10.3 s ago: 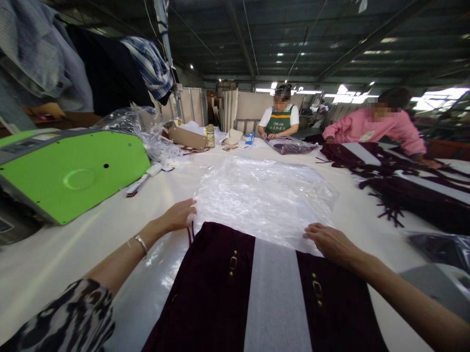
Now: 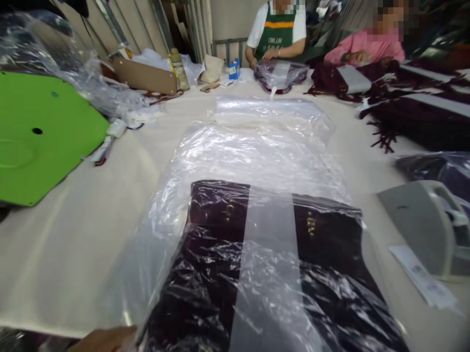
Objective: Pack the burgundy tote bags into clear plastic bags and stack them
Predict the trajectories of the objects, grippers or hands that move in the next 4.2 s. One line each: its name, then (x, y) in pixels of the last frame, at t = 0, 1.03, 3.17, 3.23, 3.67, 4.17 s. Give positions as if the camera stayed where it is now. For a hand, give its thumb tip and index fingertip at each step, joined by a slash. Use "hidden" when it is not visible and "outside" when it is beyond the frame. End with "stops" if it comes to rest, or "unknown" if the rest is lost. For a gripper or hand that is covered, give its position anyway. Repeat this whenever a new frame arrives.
burgundy tote bag with white paper band: hidden (260, 204) (260, 208) (267, 208) (282, 219) (304, 233)
clear plastic bag: hidden (263, 199) (266, 211) (274, 211) (308, 239) (349, 263)

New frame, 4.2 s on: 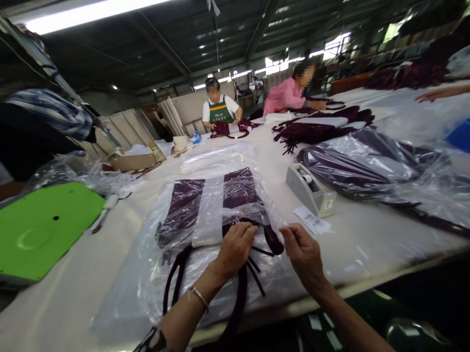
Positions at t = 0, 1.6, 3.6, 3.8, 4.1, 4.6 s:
burgundy tote bag with white paper band: (213, 213) (207, 221) (229, 224) (230, 219) (229, 219) (221, 220)
clear plastic bag: (217, 213) (215, 223) (238, 236) (242, 233) (244, 242) (244, 237)
left hand: (253, 234)/(259, 222) (255, 221)/(254, 207) (197, 192)/(191, 187) (194, 188)/(190, 186) (197, 196)/(193, 191) (189, 236)/(184, 225)
right hand: (283, 230)/(281, 237) (248, 256)/(251, 240) unknown

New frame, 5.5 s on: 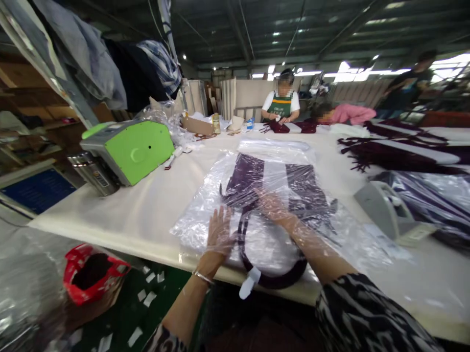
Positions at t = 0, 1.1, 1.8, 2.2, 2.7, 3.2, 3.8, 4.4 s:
clear plastic bag: (275, 215) (261, 209) (264, 220) (263, 225) stops
left hand: (234, 231)/(228, 211) (287, 201)/(294, 192) (223, 238)/(219, 219) (215, 200)/(218, 191) (241, 190)/(243, 178) (253, 162)/(248, 155) (245, 166)/(240, 160) (242, 211)/(241, 194)
right hand: (262, 203)/(260, 191) (319, 273)/(306, 259) (391, 274)/(378, 264) (364, 231)/(361, 211) (313, 198)/(315, 185) (289, 166)/(297, 163) (288, 169)/(295, 166) (301, 212)/(299, 203)

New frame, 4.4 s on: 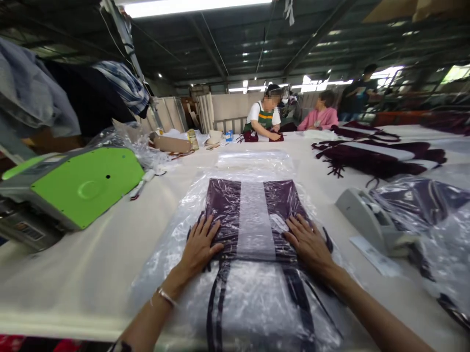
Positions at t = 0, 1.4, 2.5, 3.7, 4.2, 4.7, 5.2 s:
small white barcode label: (373, 255) hidden (375, 238) (256, 288) (249, 293) (247, 290) (228, 268)
left hand: (221, 246)/(219, 224) (196, 306)/(200, 280) (263, 325)/(265, 293) (257, 300)/(251, 302) (254, 301)/(254, 309) (245, 296)/(239, 278) (229, 263)/(226, 270)

